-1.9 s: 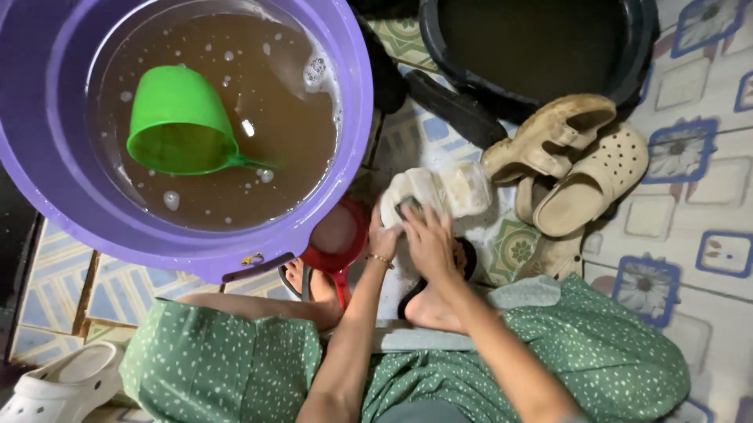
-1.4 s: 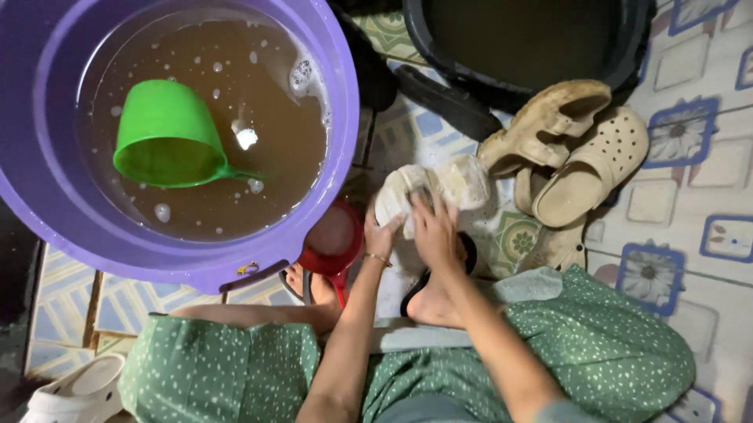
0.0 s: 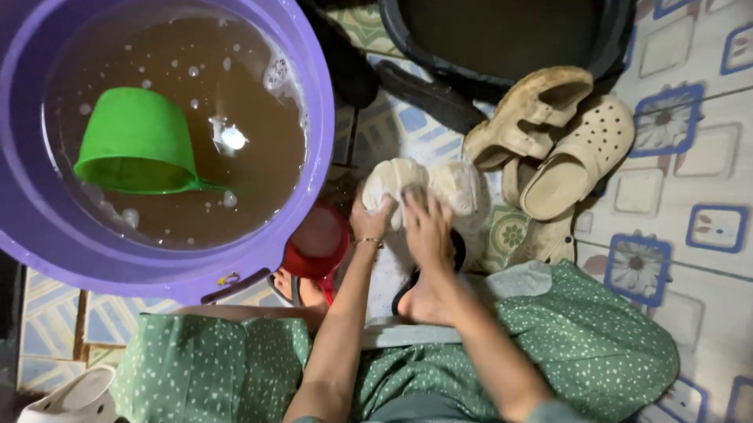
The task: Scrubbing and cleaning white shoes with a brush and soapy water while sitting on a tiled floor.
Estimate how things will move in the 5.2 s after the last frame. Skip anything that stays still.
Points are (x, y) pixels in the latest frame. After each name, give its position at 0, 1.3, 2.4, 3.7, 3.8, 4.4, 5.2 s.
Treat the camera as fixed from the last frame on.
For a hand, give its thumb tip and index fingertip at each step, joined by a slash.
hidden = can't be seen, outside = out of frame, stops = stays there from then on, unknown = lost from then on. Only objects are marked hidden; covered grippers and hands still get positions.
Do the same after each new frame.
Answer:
white slide sandal: (421, 189) (422, 194) (424, 194) (430, 203) (429, 206) (413, 195) (398, 197)
small scrub brush: (415, 199) (420, 221) (410, 172) (433, 218) (436, 191) (424, 201) (385, 154)
left hand: (388, 196)/(366, 183) (387, 187)/(368, 181) (389, 190)/(367, 179) (388, 191)/(368, 180) (390, 193)/(368, 180) (401, 201)/(375, 186) (403, 200)/(364, 175)
right hand: (408, 210)/(409, 191) (410, 234)/(413, 214) (402, 182)/(405, 162) (424, 225)/(431, 209) (428, 195)/(433, 180) (424, 198)/(430, 180) (378, 172)/(366, 159)

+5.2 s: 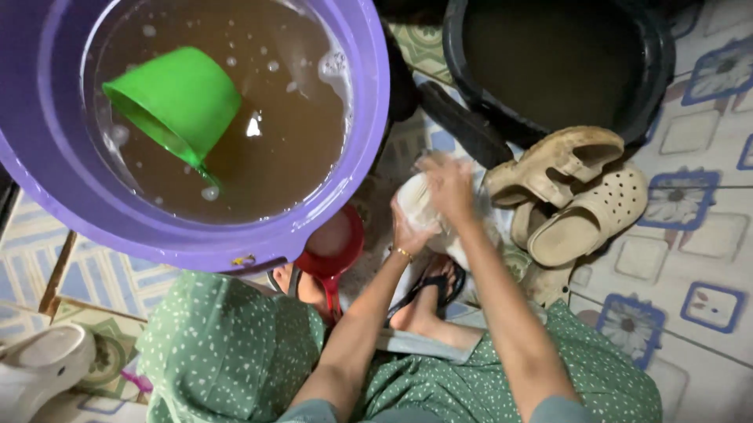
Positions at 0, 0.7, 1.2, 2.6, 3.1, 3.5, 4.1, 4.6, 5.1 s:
white slide sandal: (433, 211) (469, 219) (441, 226) (432, 222) (437, 230) (464, 224) (463, 234) (425, 209) (406, 204)
small scrub brush: (433, 168) (506, 194) (472, 210) (410, 200) (445, 187) (428, 210) (497, 183) (425, 208) (424, 196)
left hand: (438, 215)/(403, 183) (435, 202)/(431, 205) (401, 179)/(413, 176) (428, 214)/(418, 193) (449, 238)/(432, 192) (463, 240)/(453, 199) (470, 263)/(449, 209) (434, 220)/(419, 188) (433, 218)/(400, 183)
right hand: (422, 184)/(413, 168) (513, 194)/(514, 182) (480, 211)/(479, 193) (423, 218)/(409, 199) (446, 200)/(444, 182) (434, 232)/(423, 212) (503, 188)/(501, 172) (426, 227)/(418, 205) (432, 207)/(431, 185)

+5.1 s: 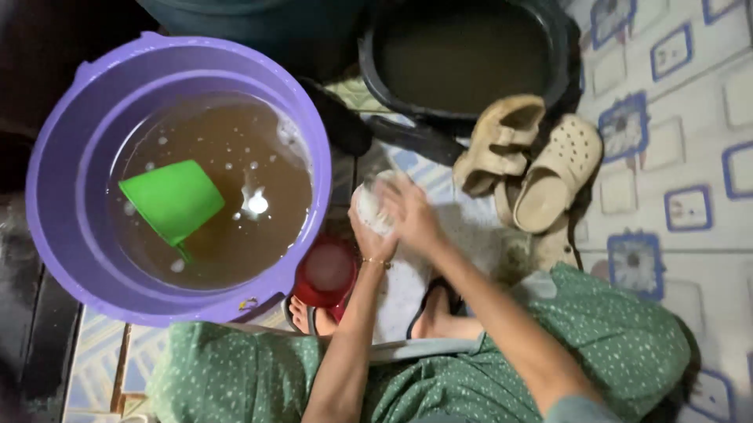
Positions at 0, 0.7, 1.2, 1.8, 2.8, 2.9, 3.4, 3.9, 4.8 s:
white slide sandal: (379, 204) (457, 227) (437, 210) (397, 211) (393, 213) (388, 205) (399, 204) (397, 205) (437, 213)
small scrub brush: (384, 190) (515, 176) (452, 152) (425, 199) (402, 169) (396, 200) (422, 219) (419, 212) (447, 175)
left hand: (407, 209)/(367, 188) (426, 232)/(394, 215) (420, 230)/(389, 194) (393, 206)/(361, 186) (384, 206)/(365, 190) (381, 205)/(361, 188) (385, 189)/(370, 172) (395, 182)/(380, 167) (438, 186)/(427, 174)
right hand: (393, 198)/(387, 179) (515, 176)/(521, 161) (448, 155)/(444, 138) (428, 200)/(434, 184) (403, 175)/(403, 157) (397, 209)/(396, 186) (414, 233)/(421, 212) (409, 228)/(416, 209) (449, 178)/(451, 167)

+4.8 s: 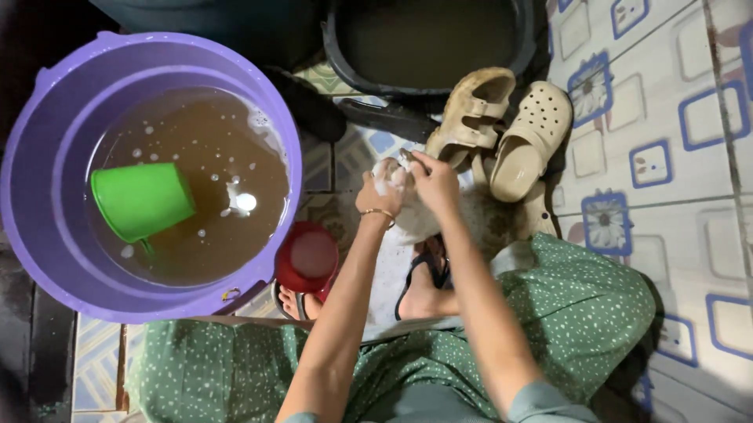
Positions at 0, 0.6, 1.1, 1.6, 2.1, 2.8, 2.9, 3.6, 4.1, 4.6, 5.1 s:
white slide sandal: (406, 199) (413, 192) (415, 185) (413, 183) (407, 196) (408, 199) (414, 197) (409, 203) (418, 201) (371, 206) (377, 207)
small scrub brush: (411, 161) (432, 194) (425, 207) (421, 190) (415, 173) (424, 192) (425, 226) (410, 159) (440, 175) (383, 210) (373, 228)
left hand: (403, 173)/(393, 162) (401, 189)/(404, 172) (403, 181)/(401, 156) (403, 176)/(405, 158) (401, 184)/(401, 170) (389, 183)/(394, 168) (391, 187)/(392, 176) (398, 186)/(402, 171) (398, 190)/(396, 173) (353, 204)/(330, 186) (341, 204)/(325, 189)
right hand: (413, 164)/(415, 153) (427, 203)/(427, 183) (419, 217)/(426, 195) (414, 201)/(417, 181) (406, 185)/(409, 164) (419, 205)/(423, 184) (416, 235)/(421, 210) (404, 173)/(408, 152) (436, 172)/(441, 160) (379, 224)/(382, 204) (369, 243)/(370, 221)

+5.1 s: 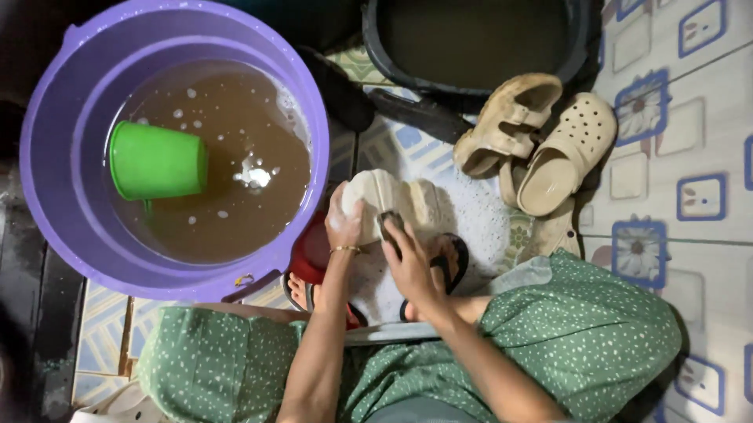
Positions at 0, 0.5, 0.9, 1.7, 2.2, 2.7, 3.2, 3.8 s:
white slide sandal: (397, 207) (396, 207) (394, 210) (390, 210) (398, 190) (391, 203) (411, 190) (420, 187)
small scrub brush: (392, 229) (396, 231) (362, 186) (411, 189) (379, 209) (415, 195) (416, 184) (377, 164)
left hand: (360, 201)/(344, 184) (359, 201)/(343, 187) (384, 221)/(356, 191) (390, 227)/(367, 195) (370, 178)/(344, 171) (369, 197)/(353, 183) (399, 224)/(377, 163) (376, 218)/(377, 209)
right hand: (386, 244)/(389, 222) (389, 240)/(394, 218) (370, 202)/(366, 182) (408, 192)/(410, 175) (372, 229)/(380, 205) (414, 201)/(419, 189) (415, 188)/(420, 176) (372, 175)/(377, 160)

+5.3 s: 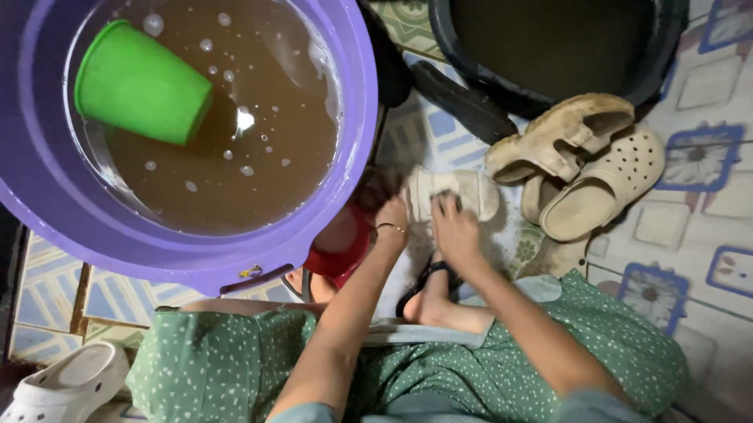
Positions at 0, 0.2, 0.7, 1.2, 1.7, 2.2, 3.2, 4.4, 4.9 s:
white slide sandal: (451, 195) (444, 191) (441, 188) (449, 196) (447, 194) (442, 199) (456, 214) stops
small scrub brush: (446, 204) (443, 179) (439, 194) (432, 214) (430, 195) (470, 184) (473, 227) (465, 192) (470, 195)
left hand: (396, 204)/(395, 204) (391, 206)/(396, 185) (389, 200)/(392, 189) (394, 209)/(397, 183) (390, 210)/(387, 203) (408, 235)/(393, 193) (428, 242)/(420, 170) (428, 202)/(435, 181) (274, 142)/(272, 149)
right hand: (438, 216)/(441, 197) (433, 192)/(434, 180) (431, 201)/(436, 192) (418, 225)/(429, 203) (423, 201)/(430, 184) (458, 196)/(469, 174) (458, 247)/(466, 221) (454, 205)/(461, 181) (459, 206)/(469, 184)

